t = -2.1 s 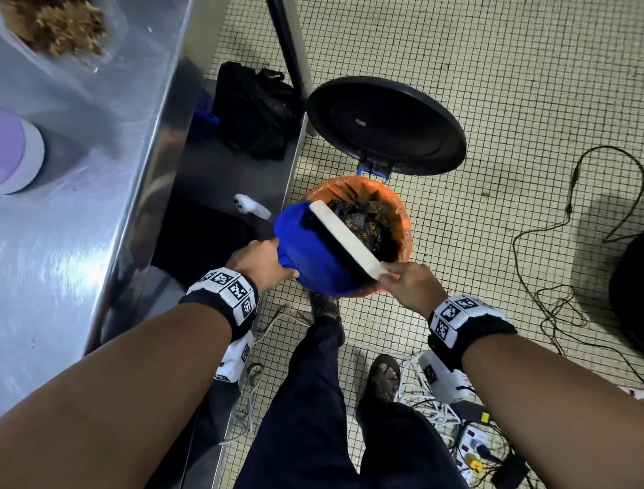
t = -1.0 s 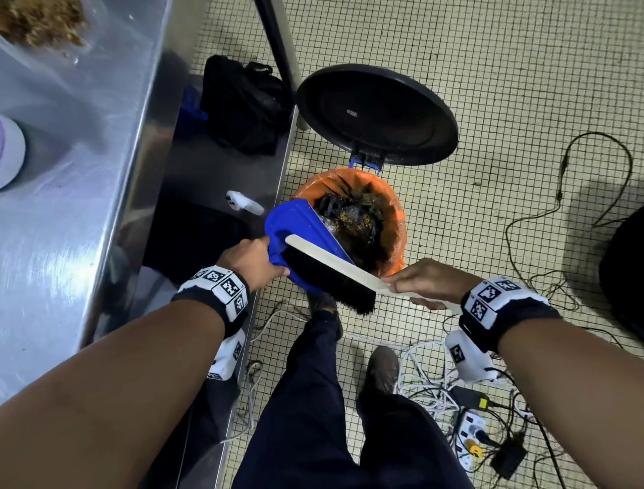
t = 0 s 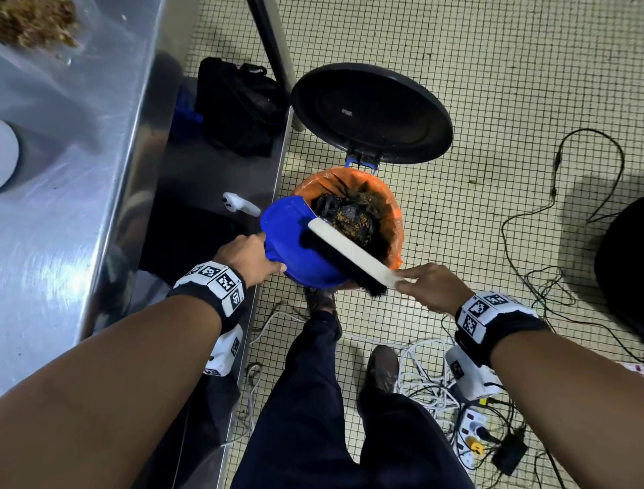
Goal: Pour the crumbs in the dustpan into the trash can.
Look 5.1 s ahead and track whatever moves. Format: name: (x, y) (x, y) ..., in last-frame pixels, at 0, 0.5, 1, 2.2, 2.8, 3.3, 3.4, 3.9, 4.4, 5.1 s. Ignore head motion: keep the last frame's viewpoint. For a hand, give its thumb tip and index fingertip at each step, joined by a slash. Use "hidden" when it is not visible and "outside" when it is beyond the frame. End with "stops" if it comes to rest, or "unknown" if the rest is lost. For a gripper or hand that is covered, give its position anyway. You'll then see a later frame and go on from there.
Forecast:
blue dustpan: (299, 245) (296, 240) (307, 245) (314, 250) (313, 248) (312, 247) (313, 247) (311, 247) (314, 251) (304, 251)
hand brush with black bristles: (352, 254) (348, 255) (332, 252) (347, 243) (348, 241) (343, 246) (342, 243) (340, 244) (339, 227) (339, 242)
left hand: (285, 265)/(271, 247) (286, 263)/(270, 245) (294, 263)/(281, 245) (299, 269)/(285, 253) (297, 266)/(283, 249) (297, 263)/(284, 245) (298, 266)/(284, 248) (297, 266)/(283, 249) (300, 271)/(284, 254) (292, 272)/(277, 253)
right hand: (395, 281)/(391, 271) (393, 282)/(390, 272) (377, 286)/(373, 273) (380, 281)/(380, 268) (381, 279)/(380, 267) (378, 284)/(377, 270) (377, 279)/(377, 266) (373, 281)/(373, 267) (367, 267)/(367, 254) (371, 279)/(371, 268)

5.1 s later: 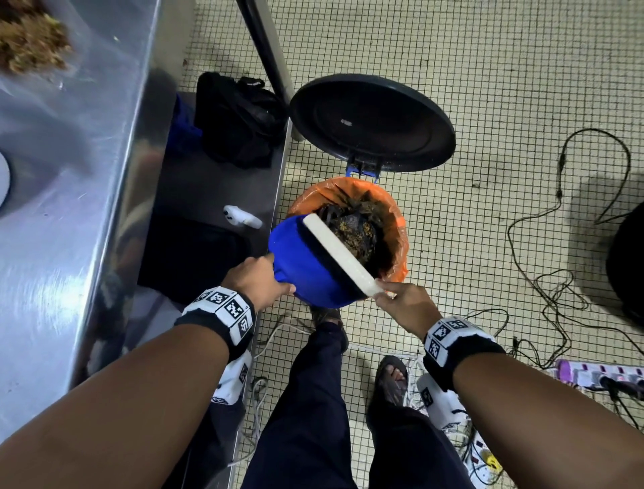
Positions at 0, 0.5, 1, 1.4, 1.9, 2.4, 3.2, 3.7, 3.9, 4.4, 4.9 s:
blue dustpan: (307, 265) (313, 279) (311, 281) (308, 270) (291, 255) (290, 257) (296, 259) (296, 261) (298, 258) (312, 244) (308, 185)
hand brush with black bristles: (342, 255) (350, 247) (350, 247) (369, 259) (363, 277) (360, 289) (379, 279) (369, 265) (353, 263) (379, 238) (429, 156)
left hand: (295, 287)/(280, 268) (293, 301)/(279, 279) (289, 304)/(274, 279) (287, 295)/(271, 272) (277, 278)/(259, 259) (276, 281)/(260, 261) (281, 281)/(265, 262) (281, 286)/(262, 263) (283, 282)/(267, 262) (295, 272)/(279, 253) (291, 267)/(254, 254)
right hand: (377, 292)/(377, 280) (377, 282)/(378, 273) (377, 282)/(377, 273) (388, 292)/(388, 287) (403, 303)/(401, 291) (404, 314)/(400, 299) (416, 309)/(413, 295) (396, 296)/(397, 288) (388, 296)/(386, 287) (413, 273)/(411, 265) (483, 233)/(486, 197)

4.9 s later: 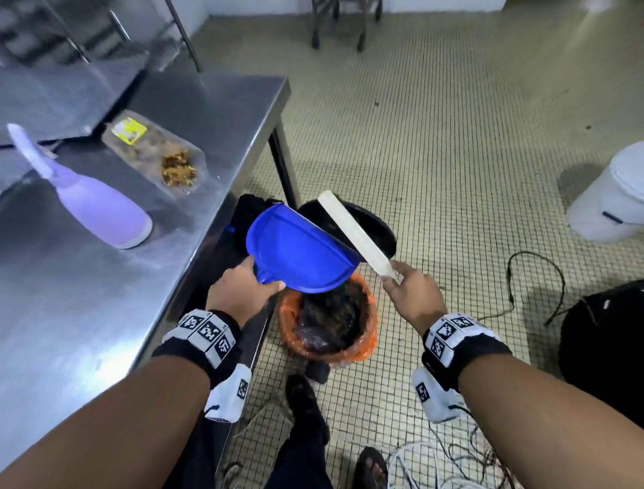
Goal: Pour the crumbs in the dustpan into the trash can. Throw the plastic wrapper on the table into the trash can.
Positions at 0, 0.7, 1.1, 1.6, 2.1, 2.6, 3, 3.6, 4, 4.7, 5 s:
blue dustpan: (299, 251) (129, 174) outside outside outside outside outside stops
hand brush with black bristles: (356, 235) (210, 122) outside outside (86, 277) (85, 279) (60, 281) (41, 277) stops
left hand: (282, 281)/(264, 274) outside outside outside outside outside outside unknown
right hand: (385, 274)/(391, 260) (208, 206)/(220, 171) outside outside (79, 309)/(77, 285) (81, 326)/(86, 304) (2, 329)/(17, 308) outside unknown

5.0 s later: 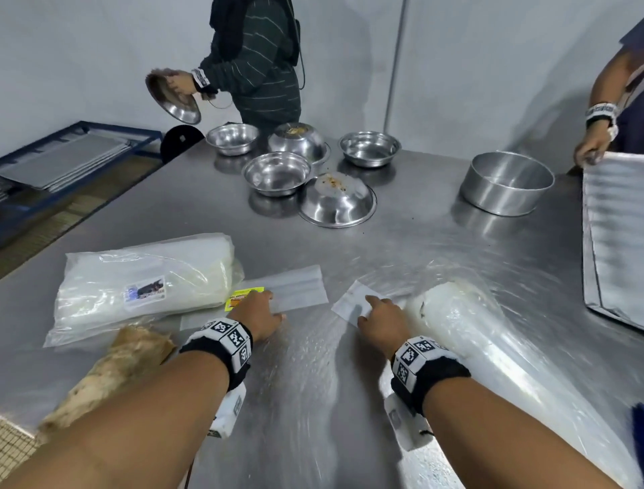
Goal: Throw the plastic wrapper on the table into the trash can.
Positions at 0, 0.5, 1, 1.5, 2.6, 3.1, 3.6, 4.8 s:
clear plastic wrapper with yellow label: (267, 293) (287, 296) (290, 294) (292, 294) (375, 231) outside hidden outside
clear plastic wrapper with yellow label: (359, 303) (356, 303) (357, 306) (358, 306) (432, 327) outside hidden hidden
left hand: (284, 314)/(269, 293) (280, 307)/(271, 279) (283, 300)/(274, 276) (281, 295)/(277, 286) (354, 237)/(353, 232) outside unknown
right hand: (362, 316)/(369, 295) (355, 319)/(366, 297) (365, 313)/(363, 305) (366, 310)/(360, 303) (457, 273)/(459, 257) unknown

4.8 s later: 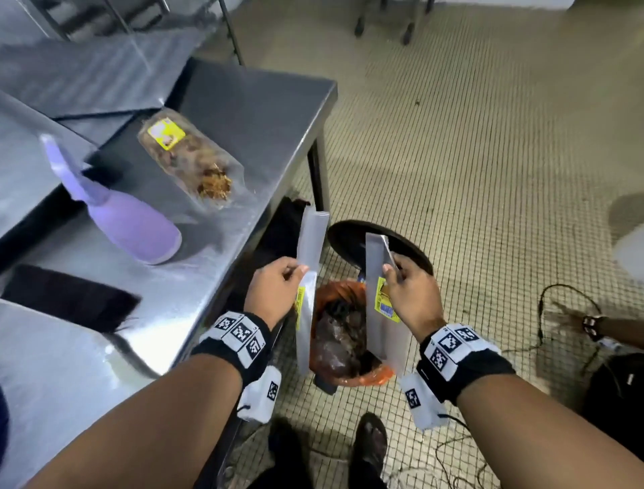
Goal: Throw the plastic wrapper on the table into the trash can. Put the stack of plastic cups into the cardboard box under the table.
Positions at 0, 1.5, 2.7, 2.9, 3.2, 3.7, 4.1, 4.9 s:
clear plastic wrapper with yellow label: (307, 290) (338, 314) (338, 314) hidden hidden hidden hidden hidden
clear plastic wrapper with yellow label: (383, 302) (363, 319) (363, 319) hidden hidden hidden hidden hidden
left hand: (304, 266)/(304, 269) (323, 312)/(318, 309) outside unknown
right hand: (388, 264)/(389, 255) (379, 309)/(382, 303) outside outside outside outside outside outside

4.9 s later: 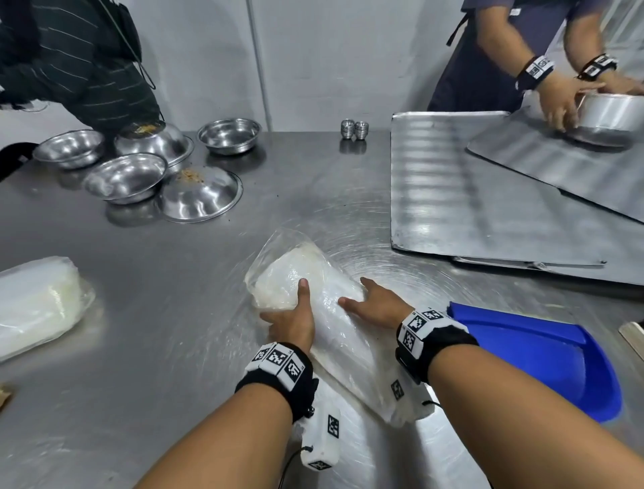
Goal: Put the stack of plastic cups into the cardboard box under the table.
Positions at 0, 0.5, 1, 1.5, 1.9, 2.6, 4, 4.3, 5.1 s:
large clear bag of stacked white plastic: (337, 328) (339, 327) (346, 284) (351, 244) (349, 274) (339, 270) (338, 276) stops
left hand: (304, 280)/(268, 312) (319, 280)/(280, 302) (342, 236)/(297, 233) (348, 193)/(314, 162) (339, 221)/(324, 184) (303, 170)/(297, 152) (293, 177)/(312, 177) (301, 177)/(303, 191) (282, 169)/(300, 173)
right hand: (338, 298)/(360, 280) (342, 300)/(357, 283) (362, 261)/(371, 246) (372, 224)/(394, 192) (367, 221)/(373, 208) (378, 179)/(377, 163) (383, 180)/(364, 174) (377, 163)/(377, 194) (344, 214)/(343, 194)

